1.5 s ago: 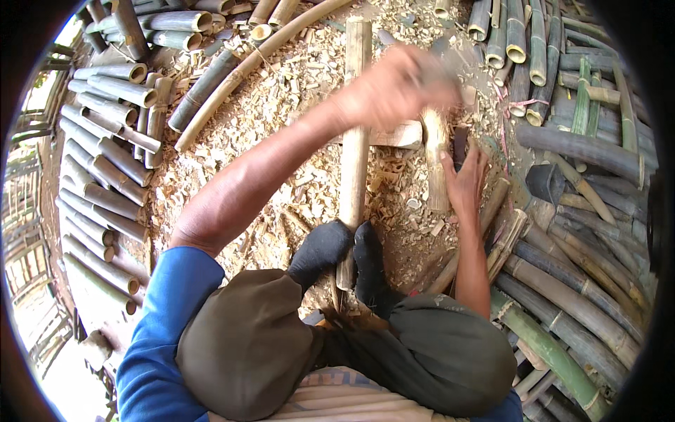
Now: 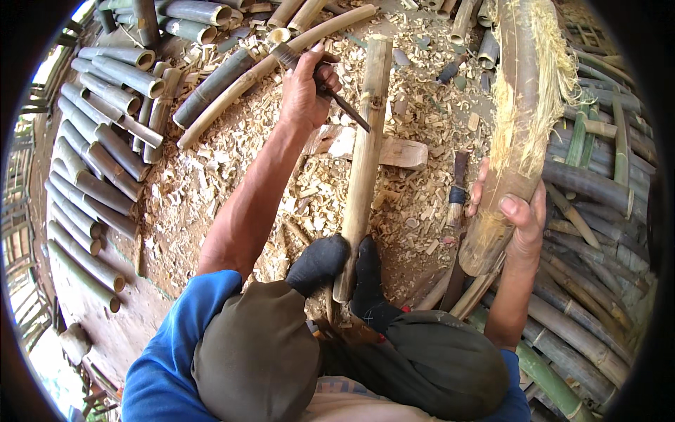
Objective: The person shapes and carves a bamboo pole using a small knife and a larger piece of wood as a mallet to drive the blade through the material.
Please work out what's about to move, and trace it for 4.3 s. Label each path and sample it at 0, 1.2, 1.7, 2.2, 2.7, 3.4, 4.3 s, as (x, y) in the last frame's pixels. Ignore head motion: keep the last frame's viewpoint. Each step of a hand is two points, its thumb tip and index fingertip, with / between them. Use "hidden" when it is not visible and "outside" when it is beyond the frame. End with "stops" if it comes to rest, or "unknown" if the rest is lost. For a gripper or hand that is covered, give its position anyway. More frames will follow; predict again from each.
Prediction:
wooden-handled chisel: (320, 84) (317, 94) (304, 119) (307, 126) (308, 125) (373, 102) (427, 128)
frayed bamboo mallet: (517, 132) (596, 110) (542, 178) (535, 174) (537, 174) (428, 63) (523, 182)
left hand: (317, 45)/(332, 59) (315, 57)/(319, 67) (285, 80)/(301, 97) (296, 89)/(308, 106) (303, 86)/(314, 104) (388, 86)/(382, 106) (469, 134)/(447, 142)
right hand: (510, 198)/(493, 152) (593, 121)/(582, 71) (524, 203)/(532, 175) (515, 207)/(523, 173) (516, 207)/(526, 171) (441, 123)/(448, 52) (502, 209)/(518, 178)

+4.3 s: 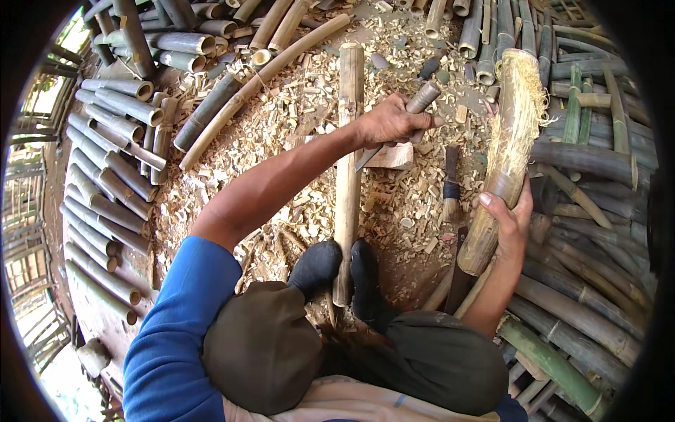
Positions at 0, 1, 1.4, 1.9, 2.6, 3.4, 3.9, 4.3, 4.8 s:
wooden-handled chisel: (399, 124) (406, 137) (470, 259) (392, 175) (382, 181) (351, 157) (295, 159) (318, 148) (347, 147)
frayed bamboo mallet: (508, 164) (475, 109) (545, 168) (513, 164) (424, 138) (505, 160) (491, 163) (507, 129) (356, 70)
left hand: (442, 123)/(423, 134) (426, 143)/(415, 144) (449, 281)/(439, 271) (427, 180)/(418, 187) (408, 192)/(411, 185) (394, 163)/(394, 158) (281, 119)/(299, 135) (336, 120)/(338, 137) (367, 131)/(365, 144)
right hand: (487, 194)/(503, 160) (458, 149)/(479, 100) (527, 187)/(538, 164) (493, 192)/(506, 161) (454, 180)/(474, 122) (484, 208)/(508, 165) (469, 206)/(493, 165) (490, 185)/(522, 133) (422, 133)/(399, 55)

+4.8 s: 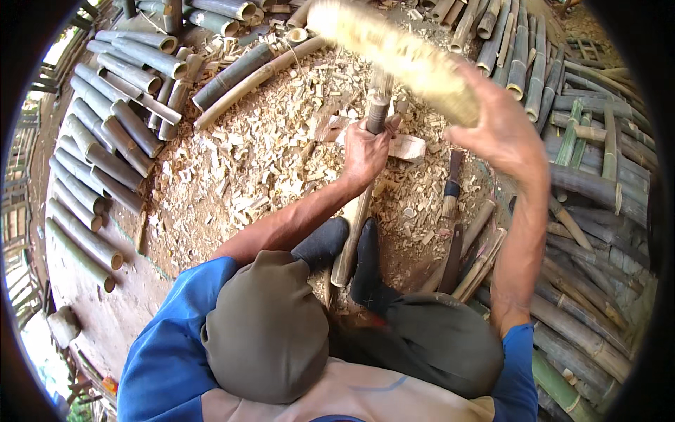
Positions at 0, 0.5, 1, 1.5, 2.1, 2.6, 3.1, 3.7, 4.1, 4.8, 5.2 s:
wooden-handled chisel: (374, 132) (318, 142) (312, 149) (314, 178) (325, 179) (359, 179) (368, 178) (363, 285) (429, 223) (404, 206) (404, 209)
frayed bamboo mallet: (411, 65) (448, 93) (492, 167) (469, 158) (485, 154) (390, 102) (439, 115) (491, 141) (526, 180) (508, 193) (503, 193)
left hand: (397, 120)/(390, 133) (323, 111)/(319, 125) (302, 108)/(313, 128) (316, 146)/(323, 164) (341, 156)/(342, 171) (382, 179)/(381, 183) (388, 184)/(390, 190) (366, 271)/(370, 270) (433, 236)/(436, 229) (433, 214)/(420, 222) (430, 221)/(426, 226)
right hand: (455, 127)/(448, 63) (446, 148)/(461, 90) (472, 198)/(490, 167) (450, 202)/(470, 165) (467, 202)/(486, 158) (435, 166)/(435, 90) (454, 182)/(471, 130) (472, 189)/(491, 144) (498, 216)/(517, 187) (485, 218)/(503, 187) (481, 216)/(499, 187)

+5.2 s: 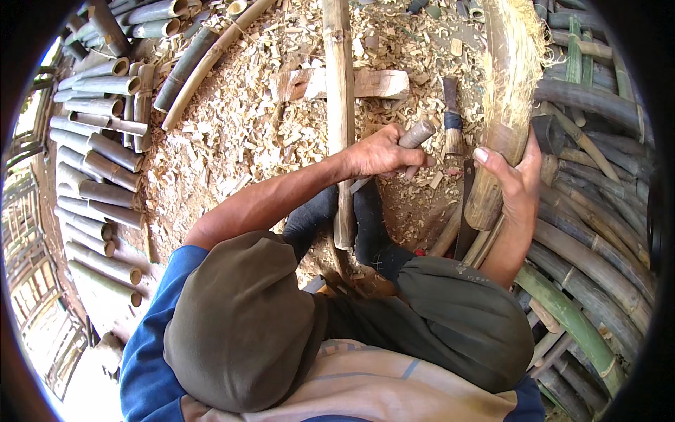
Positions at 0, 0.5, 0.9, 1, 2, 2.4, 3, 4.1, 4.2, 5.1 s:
wooden-handled chisel: (393, 153) (395, 160) (381, 155) (390, 155) (390, 151) (429, 163) (395, 183) (379, 179) (379, 180) (379, 165)
frayed bamboo mallet: (508, 114) (561, 109) (497, 90) (592, 124) (541, 115) (531, 113) (526, 116) (446, 130) (470, 122) (424, 156)
left hand: (426, 161)/(425, 168) (428, 172)/(413, 179) (406, 166)/(401, 174) (414, 168)/(408, 176) (412, 151)/(402, 158) (455, 183)/(437, 187) (420, 196)/(411, 200) (409, 191)/(396, 199) (408, 191)/(396, 199) (403, 150)/(383, 157)
right hand: (484, 147)/(502, 108) (534, 149)/(551, 108) (498, 149)/(509, 97) (573, 141)/(575, 104) (522, 160)/(523, 127) (508, 154)/(515, 126) (506, 152)/(510, 127) (460, 198)/(474, 140) (472, 191)/(487, 135) (426, 185)/(451, 163)

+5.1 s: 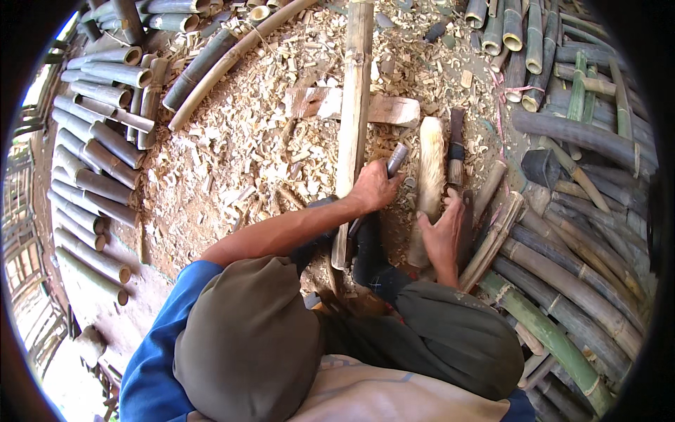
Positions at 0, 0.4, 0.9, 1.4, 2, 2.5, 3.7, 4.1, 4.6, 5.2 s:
wooden-handled chisel: (380, 188) (380, 183) (378, 186) (243, 86) (242, 164) stops
pale bamboo pole: (353, 133) (353, 133) (353, 133) (353, 133) (353, 133) (351, 137) (356, 147) stops
long thin bamboo strip: hidden hidden hidden (365, 209) (356, 190) (349, 202) (396, 212) (423, 54) (271, 10) hidden
left hand: (404, 176)/(384, 180) (400, 174)/(383, 174) (404, 172)/(384, 175) (270, 60)/(265, 73) (334, 153)/(339, 165) (348, 135)/(355, 154) (378, 209)/(415, 186) (450, 42)/(430, 71) outside unknown
right hand: (424, 210)/(450, 191) (340, 264)/(359, 270) (342, 251)/(353, 264) (370, 287)/(376, 303) (343, 287)/(348, 295) (348, 303)/(352, 309) (416, 313)/(414, 320) (508, 203)/(453, 219) (439, 182)/(409, 191) (457, 175)/(440, 178)

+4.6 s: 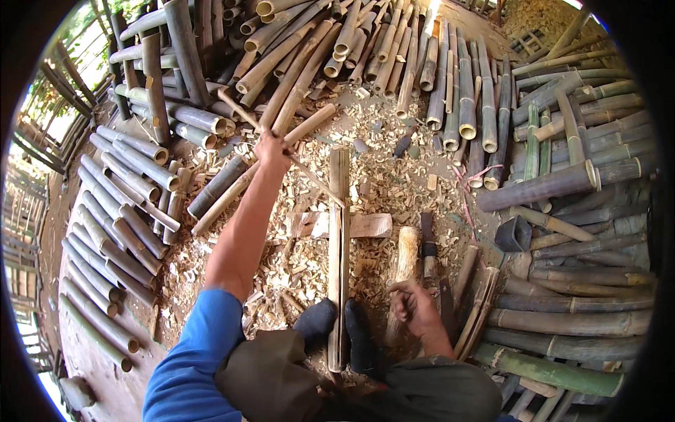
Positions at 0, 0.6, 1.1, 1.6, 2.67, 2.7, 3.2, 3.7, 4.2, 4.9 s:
wooden-handled chisel: (260, 270) (260, 270) (256, 274) (267, 176) (376, 159) (375, 159) (373, 159) (376, 189) (375, 205) (341, 223)
frayed bamboo mallet: (404, 276) (404, 276) (404, 276) (404, 276) (466, 188) (476, 176) (430, 130) (424, 190) (436, 185) (436, 185)
long thin bamboo strip: (281, 148) (155, 112) (200, 226) stops
left hand: (263, 125)/(275, 133) (163, 113)/(174, 131) (268, 262)/(257, 255) (263, 165)/(267, 162) (403, 159)/(397, 160) (403, 160)/(397, 160) (401, 161)/(392, 163) (395, 190)/(391, 181) (403, 216)/(405, 205) (344, 239)/(358, 234)
right hand: (415, 279)/(392, 290) (431, 270)/(418, 275) (337, 260)/(354, 259) (398, 303)/(425, 293) (453, 234)/(465, 210) (464, 221)/(474, 198) (430, 184)/(447, 148) (423, 206)/(430, 203) (345, 178)/(361, 189) (351, 231)/(358, 229)

